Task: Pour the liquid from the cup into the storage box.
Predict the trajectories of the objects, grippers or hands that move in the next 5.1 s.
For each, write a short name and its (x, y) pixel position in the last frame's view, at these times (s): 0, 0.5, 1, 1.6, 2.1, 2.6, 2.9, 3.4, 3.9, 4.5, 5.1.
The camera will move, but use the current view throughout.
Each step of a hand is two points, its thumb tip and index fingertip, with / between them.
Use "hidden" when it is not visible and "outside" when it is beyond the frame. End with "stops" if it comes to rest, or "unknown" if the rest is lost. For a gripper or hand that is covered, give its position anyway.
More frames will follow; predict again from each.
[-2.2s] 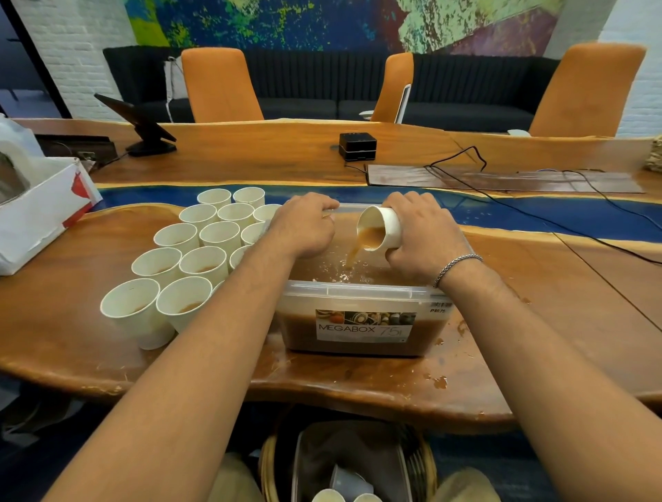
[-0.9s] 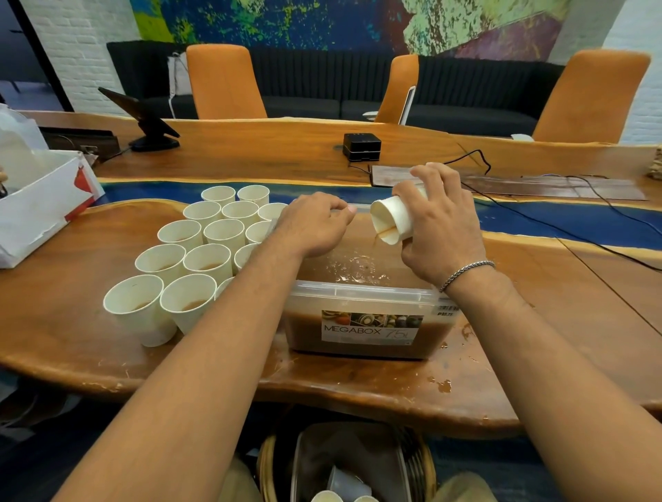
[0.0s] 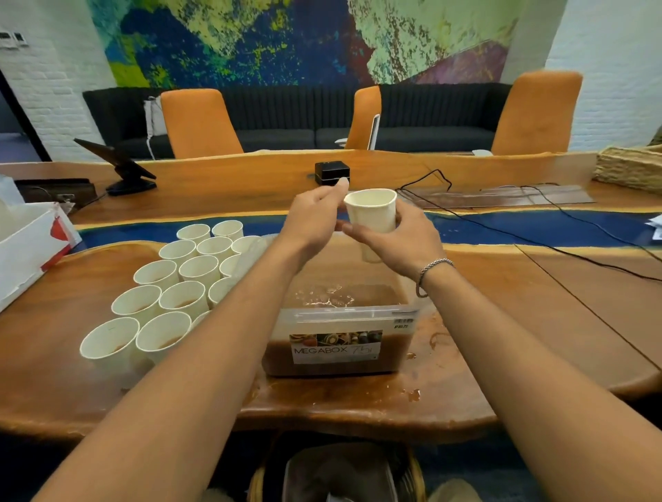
white paper cup: (371, 214) (502, 233) (485, 299) (460, 290) stops
white paper cup: (229, 230) (229, 230) (229, 230) (229, 230) (229, 230) (229, 230) (233, 225) (271, 179) (348, 174) (350, 223) (344, 234)
left hand: (344, 178)/(359, 194) (459, 217)/(463, 196) (443, 274)/(444, 285) (365, 196)/(368, 191) (231, 189)/(230, 196) (220, 221)/(223, 221) (220, 215)/(224, 215) (259, 160)/(263, 158) (335, 131)/(335, 150) (309, 230)/(317, 230) (304, 211)/(315, 229)
right hand: (341, 223)/(370, 208) (458, 249)/(478, 221) (462, 318)/(481, 292) (388, 209)/(397, 192) (249, 204)/(251, 197) (238, 220)/(242, 222) (252, 219)/(252, 222) (271, 206)/(278, 183) (333, 197)/(346, 164) (342, 253)/(350, 212) (347, 262)/(352, 224)

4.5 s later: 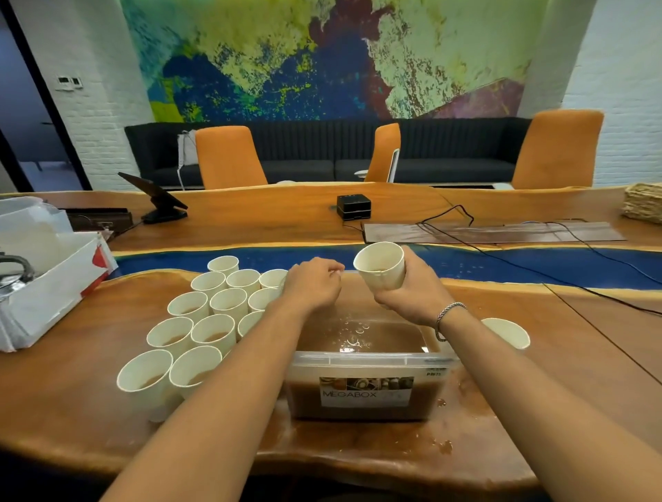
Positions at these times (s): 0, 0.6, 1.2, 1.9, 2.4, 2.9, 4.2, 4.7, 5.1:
white paper cup: (381, 267) (374, 277) (374, 282) (374, 288) (376, 282) stops
left hand: (337, 268)/(344, 268) (333, 251)/(342, 267) stops
right hand: (370, 294)/(379, 253) (375, 303)/(380, 265) (373, 308)/(380, 271) (375, 311)/(380, 276) (380, 305)/(384, 267) (384, 300)/(387, 262) (387, 302)/(384, 260) (389, 296)/(382, 258) (389, 295)/(380, 252)

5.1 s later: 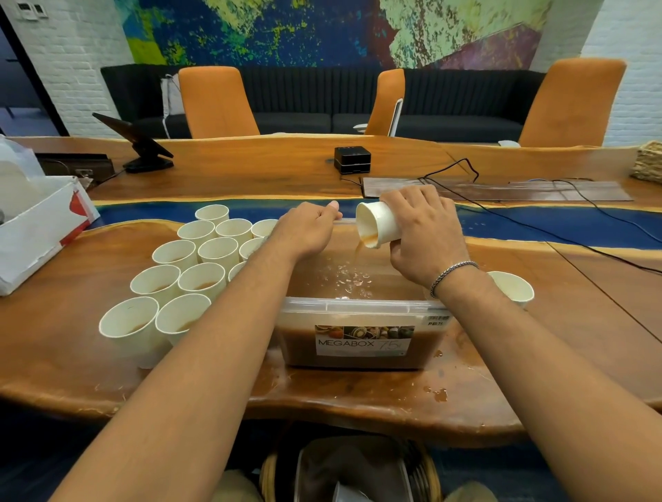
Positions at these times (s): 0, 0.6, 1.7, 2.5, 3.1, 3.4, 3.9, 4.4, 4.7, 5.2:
white paper cup: (379, 224) (381, 212) (549, 243) (514, 281) stops
white paper cup: (212, 214) (212, 214) (212, 214) (212, 214) (212, 214) (212, 214) (213, 208) (266, 159) (324, 130) (399, 183)
left hand: (332, 200)/(339, 215) (332, 199)/(340, 215) (512, 216)/(518, 204) (456, 177)/(453, 200) (226, 184)/(228, 181) (194, 201)/(187, 201) (196, 208)/(192, 205) (250, 147)/(251, 146) (298, 107)/(301, 111) (337, 148)/(341, 172)
right hand: (390, 243)/(383, 197) (393, 236)/(388, 190) (504, 245)/(534, 212) (444, 210)/(459, 186) (236, 182)/(241, 180) (226, 196)/(233, 205) (240, 194)/(243, 200) (263, 178)/(281, 151) (309, 152)/(324, 128) (377, 196)/(395, 162)

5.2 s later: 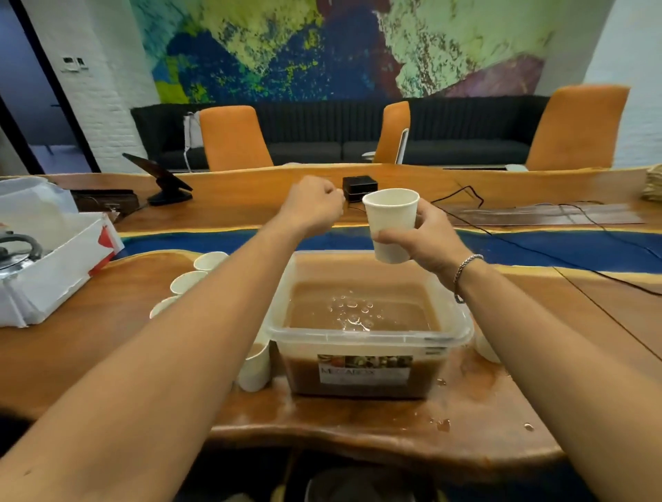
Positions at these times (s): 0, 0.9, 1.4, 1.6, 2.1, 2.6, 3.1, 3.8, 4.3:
white paper cup: (392, 223) (381, 256) (380, 260) (379, 265) (379, 268) stops
left hand: (338, 188)/(342, 209) (327, 253)/(337, 247) (328, 256)/(340, 246) (327, 257)/(339, 246) (335, 259)/(339, 246) stops
right hand: (374, 232)/(391, 201) (371, 280)/(383, 241) (374, 289)/(384, 252) (375, 290)/(385, 256) (375, 294)/(385, 255) (376, 295)/(384, 256) (378, 294)/(385, 255) stops

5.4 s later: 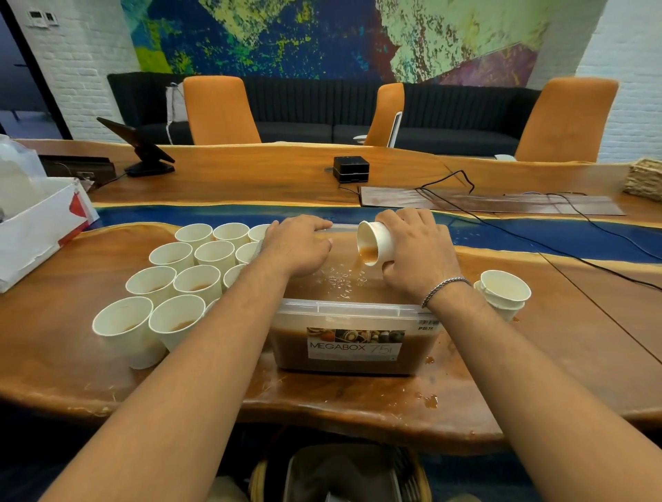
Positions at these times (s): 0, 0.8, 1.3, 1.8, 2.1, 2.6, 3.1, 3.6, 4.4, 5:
white paper cup: (375, 243) (371, 232) (418, 209) (520, 226) (517, 249) (508, 279) stops
white paper cup: (259, 233) (259, 233) (259, 233) (259, 233) (259, 233) (259, 233) (259, 233) (259, 233) (288, 193) (367, 161)
left hand: (329, 234)/(331, 218) (330, 233)/(330, 217) (392, 174)/(404, 198) (516, 180)/(512, 181) (519, 214)/(511, 220) (513, 225)/(491, 233) (341, 154)/(337, 178) (261, 209)/(263, 216) (276, 173)/(276, 177) (344, 121)/(342, 147)
right hand: (380, 263)/(376, 217) (375, 255)/(379, 210) (389, 219)/(421, 193) (507, 219)/(546, 191) (509, 242)/(537, 217) (485, 264)/(513, 228) (341, 178)/(348, 179) (273, 208)/(280, 217) (302, 203)/(302, 190) (346, 177)/(364, 149)

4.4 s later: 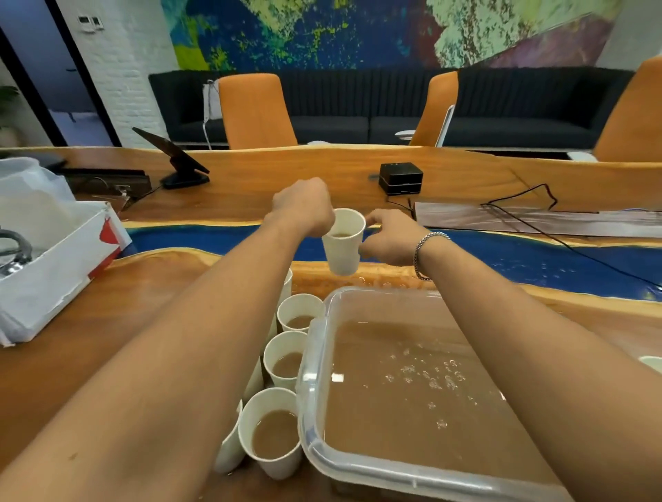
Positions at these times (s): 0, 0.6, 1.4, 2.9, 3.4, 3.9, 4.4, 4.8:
white paper cup: (343, 240) (490, 238) (513, 332) (487, 349) stops
left hand: (325, 208)/(325, 213) (434, 158)/(428, 194) (385, 296)/(396, 285) (408, 282)/(396, 288) (407, 282)/(395, 291) (407, 282)/(395, 294) (408, 284)/(394, 287) (408, 283)/(386, 308)
right hand: (359, 251)/(358, 230) (438, 242)/(460, 195) (463, 346)/(485, 278) (462, 367)/(477, 306) (466, 365)/(479, 304) (472, 363)/(481, 303) (474, 362)/(483, 299) (477, 360)/(483, 296)

